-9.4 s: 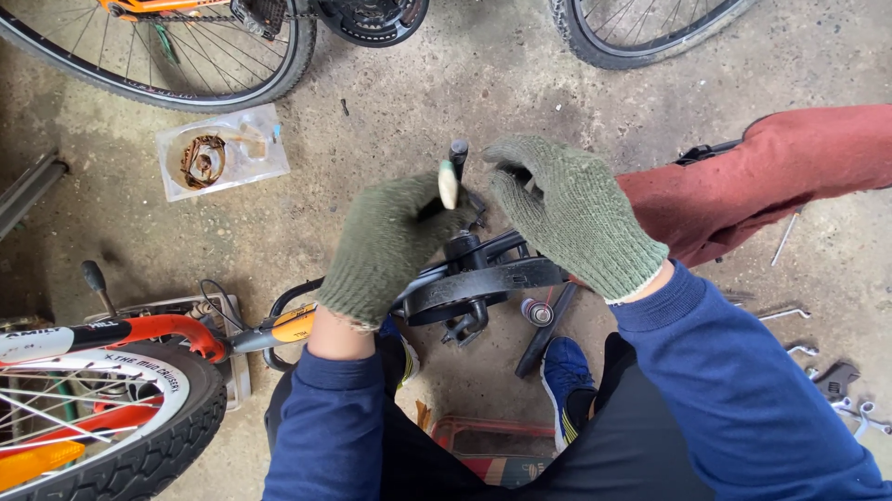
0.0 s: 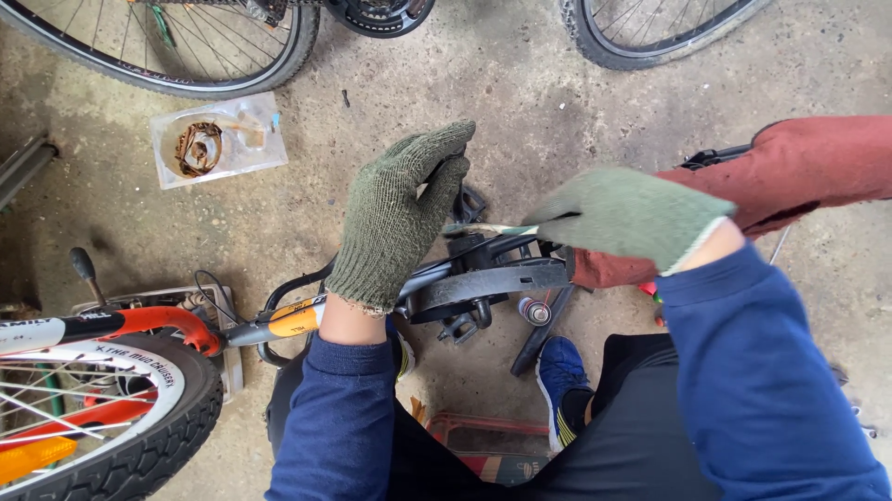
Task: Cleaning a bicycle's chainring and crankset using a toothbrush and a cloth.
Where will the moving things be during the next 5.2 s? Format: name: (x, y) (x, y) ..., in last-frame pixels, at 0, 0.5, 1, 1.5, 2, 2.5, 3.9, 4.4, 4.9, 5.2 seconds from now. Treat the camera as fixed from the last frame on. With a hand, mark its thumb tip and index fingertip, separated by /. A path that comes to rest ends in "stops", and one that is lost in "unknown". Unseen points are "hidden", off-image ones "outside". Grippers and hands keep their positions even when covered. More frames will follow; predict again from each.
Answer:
white and green toothbrush: (513, 230) (514, 235) (513, 237) (549, 215) (519, 151) (527, 141) (550, 269) (567, 257) (544, 244) (577, 250)
black crankset with chainring: (477, 276) (478, 277) (475, 278) (474, 277) (476, 276) (478, 279) (491, 303) stops
left hand: (460, 160)/(472, 131) (467, 162)/(479, 130) (465, 166)/(473, 134) (447, 161)/(456, 127) (439, 166)/(460, 138) (425, 171)/(453, 134) (448, 240)/(455, 214) (452, 240)/(458, 223) (455, 234)/(459, 222) (453, 232)/(459, 222)
right hand: (561, 231)/(539, 225) (575, 214)/(562, 218) (563, 207)/(530, 211) (588, 234)/(566, 206) (552, 175)/(530, 154) (597, 133)/(579, 110) (583, 287)/(580, 271) (590, 264)/(580, 248) (590, 262)/(584, 250) (598, 267)/(589, 252)

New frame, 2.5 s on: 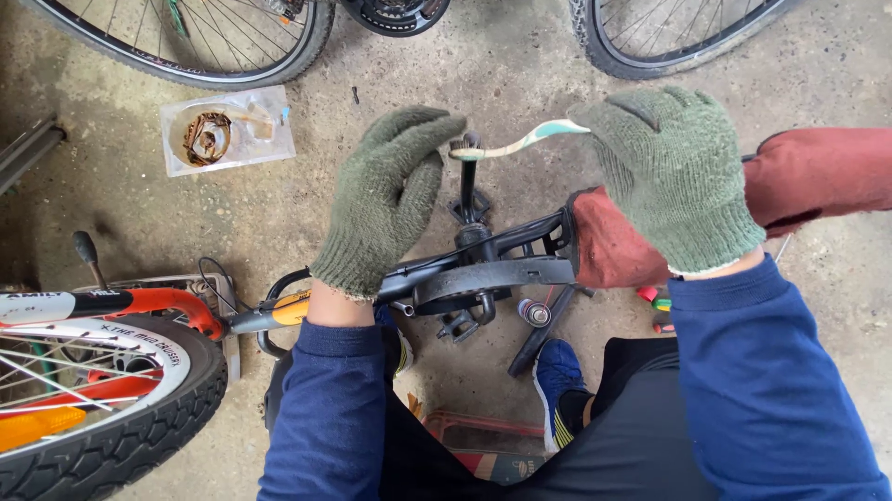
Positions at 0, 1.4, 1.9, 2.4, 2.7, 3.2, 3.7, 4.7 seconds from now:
white and green toothbrush: (532, 136) (550, 265) (567, 254) (545, 241) (577, 248) (555, 250) (544, 251) (571, 255)
black crankset with chainring: (479, 269) (491, 295) stops
left hand: (433, 159)/(461, 123) (451, 231)/(459, 205) (455, 230)/(461, 215) (458, 225)/(462, 215) (456, 223)/(462, 214) (456, 224)/(460, 215) stops
right hand: (602, 130)/(585, 107) (582, 284)/(579, 268) (589, 262)/(580, 246) (589, 259)/(584, 248) (598, 265)/(589, 250) (596, 271)/(587, 254) (582, 275)/(577, 258) (601, 286)/(610, 285)

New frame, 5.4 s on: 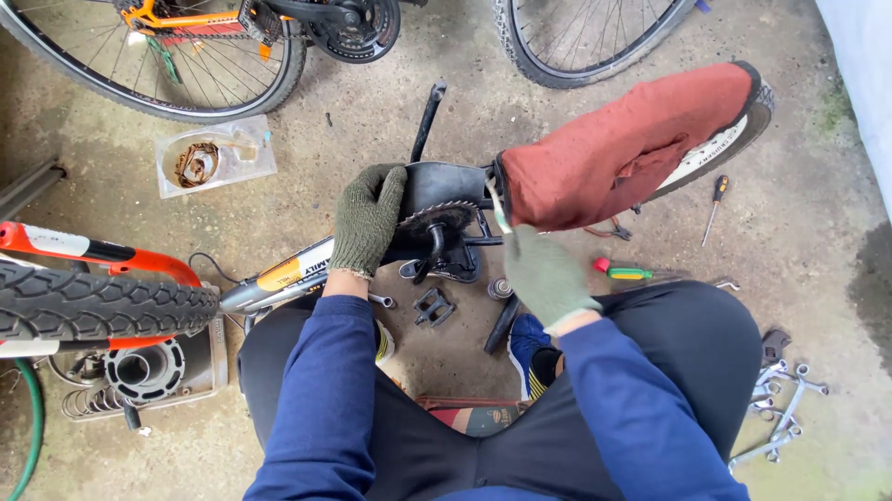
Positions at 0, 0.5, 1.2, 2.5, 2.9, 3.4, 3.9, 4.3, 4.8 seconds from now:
white and green toothbrush: (500, 216) (494, 220) (481, 279) (471, 233) (458, 256) (459, 269) (447, 270) (427, 270) (424, 264)
left hand: (399, 163)/(404, 172) (401, 164)/(404, 172) (404, 171)/(406, 165) (393, 243)/(395, 253) (388, 228)/(382, 244) (375, 240)/(350, 225) (362, 241)/(348, 212) (361, 240)/(342, 208) (399, 262)/(389, 232)
right hand: (512, 248)/(517, 245) (508, 262)/(504, 243) (487, 317)/(496, 296) (504, 244)/(506, 233) (476, 262)/(490, 260) (468, 304)/(473, 295) (456, 308)/(464, 289) (454, 308)/(462, 300) (439, 310)/(447, 314)

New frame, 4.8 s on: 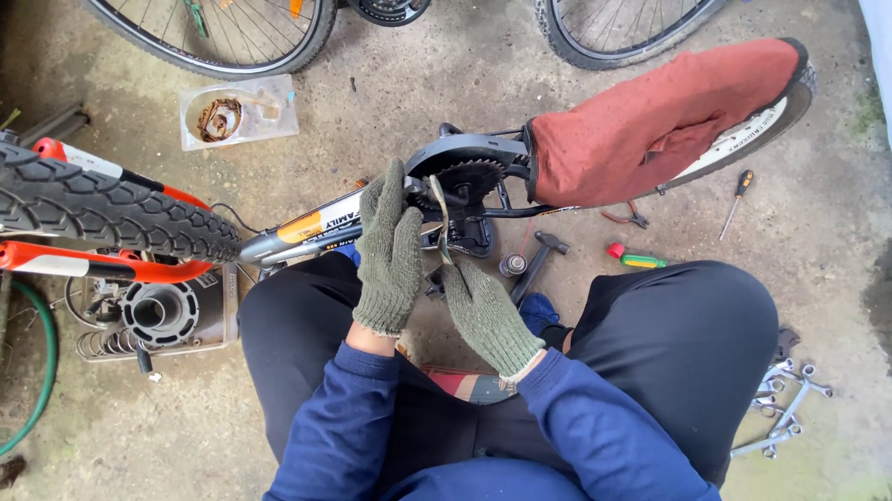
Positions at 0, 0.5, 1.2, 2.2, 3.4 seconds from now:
white and green toothbrush: (445, 230) (470, 244) (464, 281) hidden (502, 276)
red cloth with dark trim: (661, 125) (661, 125) (661, 125) (661, 125) (615, 119)
left hand: (425, 218)/(419, 185) (436, 223)/(423, 188) (389, 187)/(378, 157) (428, 200)/(408, 162) (456, 199)/(409, 152)
right hand: (455, 278)/(462, 283) (463, 276)/(467, 286) (476, 295)/(488, 297) (473, 265)/(483, 259) (687, 107)/(693, 94)

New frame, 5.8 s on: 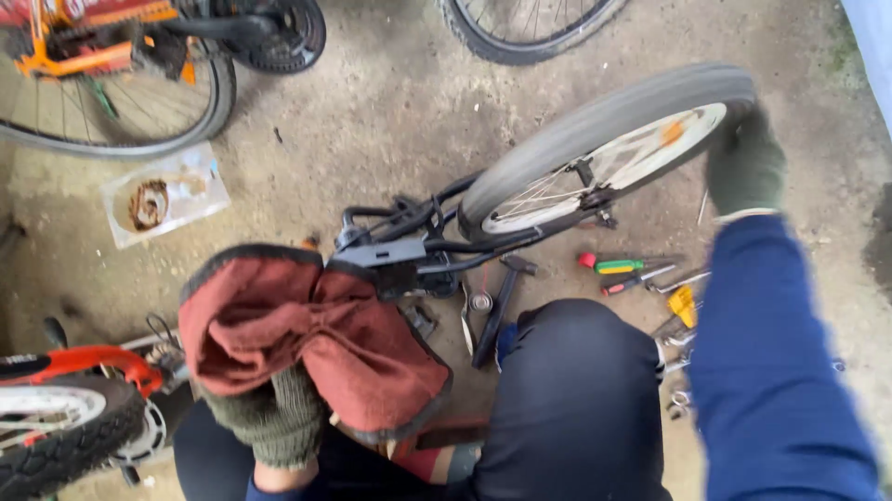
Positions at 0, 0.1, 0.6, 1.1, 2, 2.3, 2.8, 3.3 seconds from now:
red cloth with dark trim: (309, 338) (307, 338) (325, 293) (329, 279) (187, 349) (284, 313) (299, 291) (285, 290)
orange and silver bicycle with white rims: (404, 264) (404, 264) (404, 264) (404, 264) (404, 264) (298, 297) (318, 287) (311, 293)
left hand: (279, 269)/(248, 232) (269, 281)/(242, 247) (257, 351)/(242, 313) (188, 324)/(182, 280) (161, 325)/(73, 303) (292, 281)/(274, 248) (314, 269)/(310, 251) (314, 272)/(295, 243)
right hand: (750, 122)/(742, 114) (733, 217)/(721, 209) (612, 226)/(613, 215) (614, 209)/(621, 192) (445, 253)/(444, 214) (390, 221)/(384, 178) (412, 193)/(426, 162) (415, 209)/(411, 172)

